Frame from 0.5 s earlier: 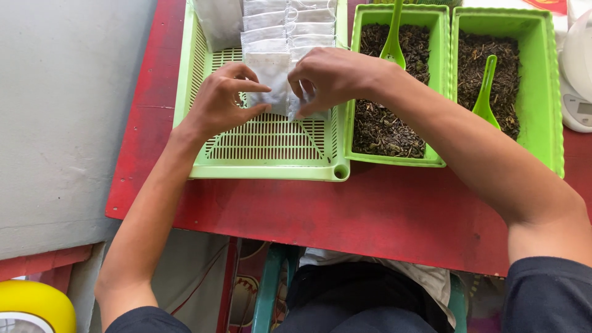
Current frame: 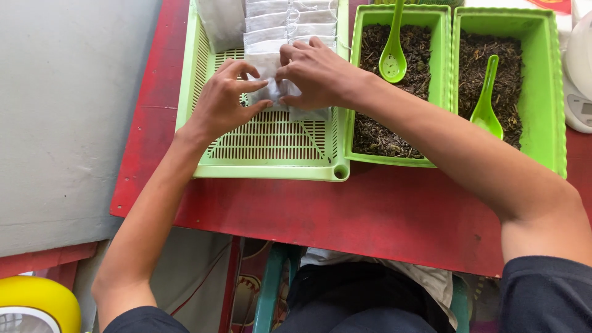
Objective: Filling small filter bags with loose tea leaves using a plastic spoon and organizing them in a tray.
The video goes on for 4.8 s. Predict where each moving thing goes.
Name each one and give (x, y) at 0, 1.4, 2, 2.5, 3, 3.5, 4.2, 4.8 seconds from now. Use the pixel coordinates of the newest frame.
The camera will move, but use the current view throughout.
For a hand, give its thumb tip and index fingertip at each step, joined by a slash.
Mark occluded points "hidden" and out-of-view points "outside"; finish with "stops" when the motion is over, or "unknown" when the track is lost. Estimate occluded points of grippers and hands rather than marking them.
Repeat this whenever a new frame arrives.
left hand: (269, 105)/(269, 83) (296, 73)/(299, 69) (276, 103)/(281, 69) (274, 114)/(285, 71) (273, 116)/(288, 75) (304, 97)/(315, 74) (521, 71)/(517, 71) outside
right hand: (283, 105)/(283, 89) (309, 66)/(306, 75) (308, 89)/(303, 64) (306, 84)/(302, 57) (322, 117)/(307, 91) (339, 114)/(329, 88) (506, 91)/(507, 78) outside

